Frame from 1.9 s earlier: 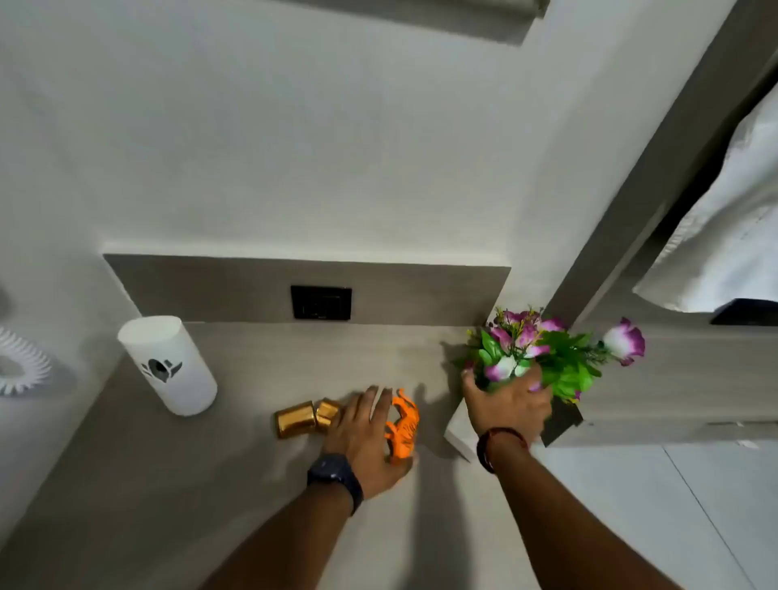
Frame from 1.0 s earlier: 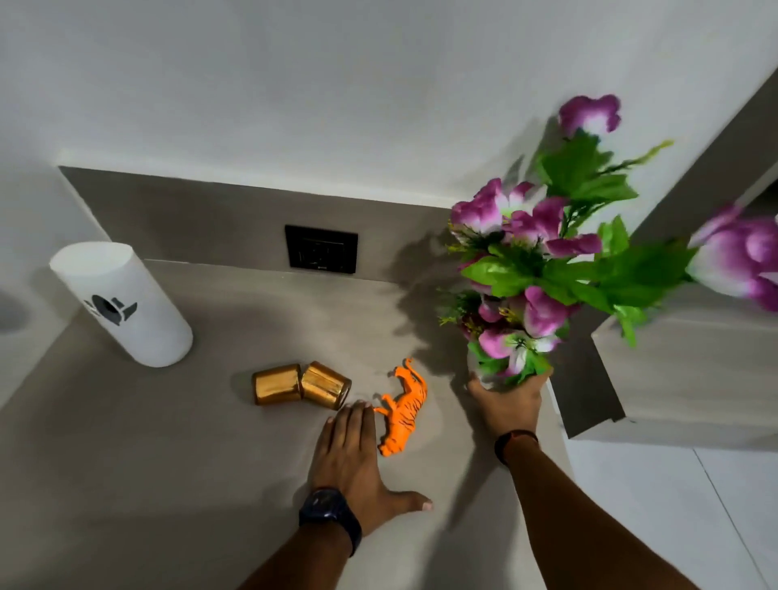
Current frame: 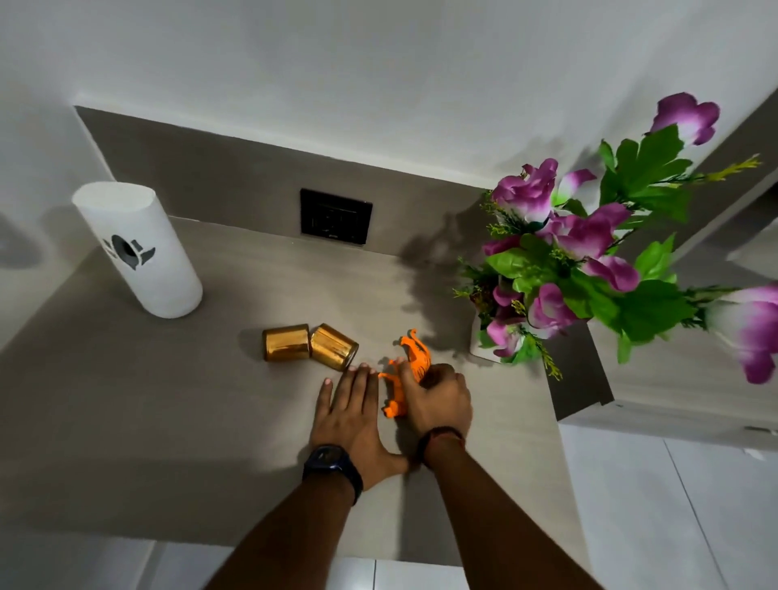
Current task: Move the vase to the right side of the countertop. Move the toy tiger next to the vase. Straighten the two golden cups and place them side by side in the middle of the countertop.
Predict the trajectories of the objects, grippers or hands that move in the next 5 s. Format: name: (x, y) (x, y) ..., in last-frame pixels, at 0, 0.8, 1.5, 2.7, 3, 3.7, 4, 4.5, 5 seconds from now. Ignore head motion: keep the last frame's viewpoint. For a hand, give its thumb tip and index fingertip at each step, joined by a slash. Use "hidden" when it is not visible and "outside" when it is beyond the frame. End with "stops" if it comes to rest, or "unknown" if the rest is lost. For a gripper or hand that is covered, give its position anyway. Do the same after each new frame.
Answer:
orange toy tiger: (408, 371) (427, 334) (439, 352) stops
golden candle cup: (287, 343) (287, 343) (287, 343) (289, 297) stops
golden candle cup: (333, 347) (333, 347) (333, 347) (348, 303) stops
white cylinder with lotus design: (139, 251) (139, 251) (139, 251) (139, 251) (139, 251) (143, 236) (124, 202) (123, 176) (127, 186)
left hand: (420, 455)/(372, 363) (426, 467)/(381, 373) (368, 418)/(349, 363) (310, 317)/(282, 285) (261, 300)/(230, 291) (194, 276)/(128, 259) (171, 241)/(114, 226) (167, 212)/(109, 201) (199, 232)/(123, 214)
right hand: (405, 357)/(419, 376) (423, 345)/(450, 328) (368, 324)/(382, 292) (326, 316)/(358, 288) (274, 324)/(314, 275) (177, 377)/(197, 318) (177, 375)/(195, 313) stops

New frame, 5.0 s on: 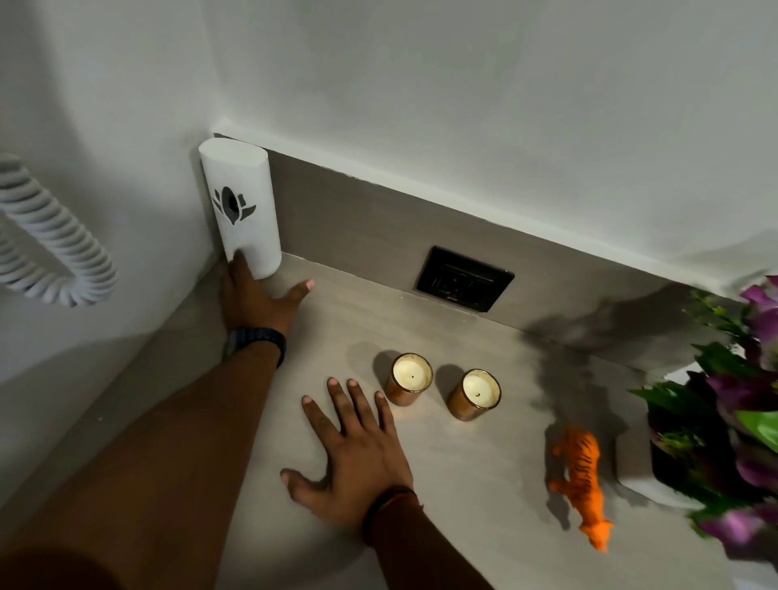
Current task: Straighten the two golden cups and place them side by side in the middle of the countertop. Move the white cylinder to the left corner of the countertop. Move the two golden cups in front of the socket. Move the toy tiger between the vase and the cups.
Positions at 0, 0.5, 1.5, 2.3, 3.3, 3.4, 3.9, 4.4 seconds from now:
white vase with purple flowers: (705, 444) (705, 444) (705, 444) (705, 444) (694, 374) (687, 365) (681, 359) (690, 360)
orange toy tiger: (583, 484) (583, 484) (583, 484) (574, 460) (547, 382) (549, 376) (551, 370) (549, 369)
golden candle cup: (408, 378) (408, 378) (404, 297) stops
golden candle cup: (474, 394) (474, 394) (487, 322) stops
left hand: (312, 282)/(236, 252) (378, 387)/(315, 335) (422, 322)/(400, 289) (591, 443)/(541, 418) (588, 382)/(567, 397) (586, 373)/(567, 387) (588, 366)/(571, 378) (592, 363)/(561, 374)
right hand: (286, 468)/(308, 387) (364, 459)/(383, 425) (462, 324)/(497, 307) (637, 478)/(642, 513) (634, 429)/(654, 428) (632, 418)/(654, 416) (623, 407)/(643, 405) (626, 416)/(651, 416)

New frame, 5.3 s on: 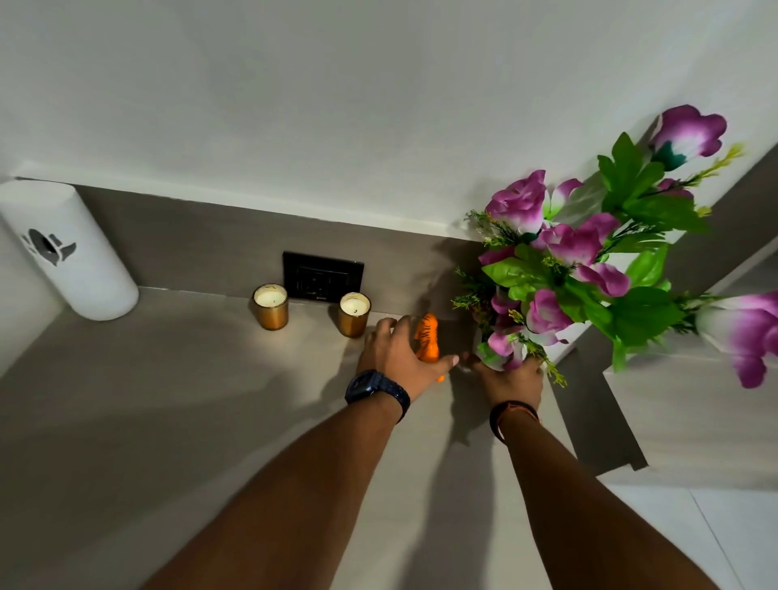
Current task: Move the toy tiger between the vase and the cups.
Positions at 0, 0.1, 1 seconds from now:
white vase with purple flowers: (529, 304) (528, 305) (509, 309)
right hand: (472, 354)/(518, 356) (472, 351)/(519, 354) (461, 335)/(521, 339)

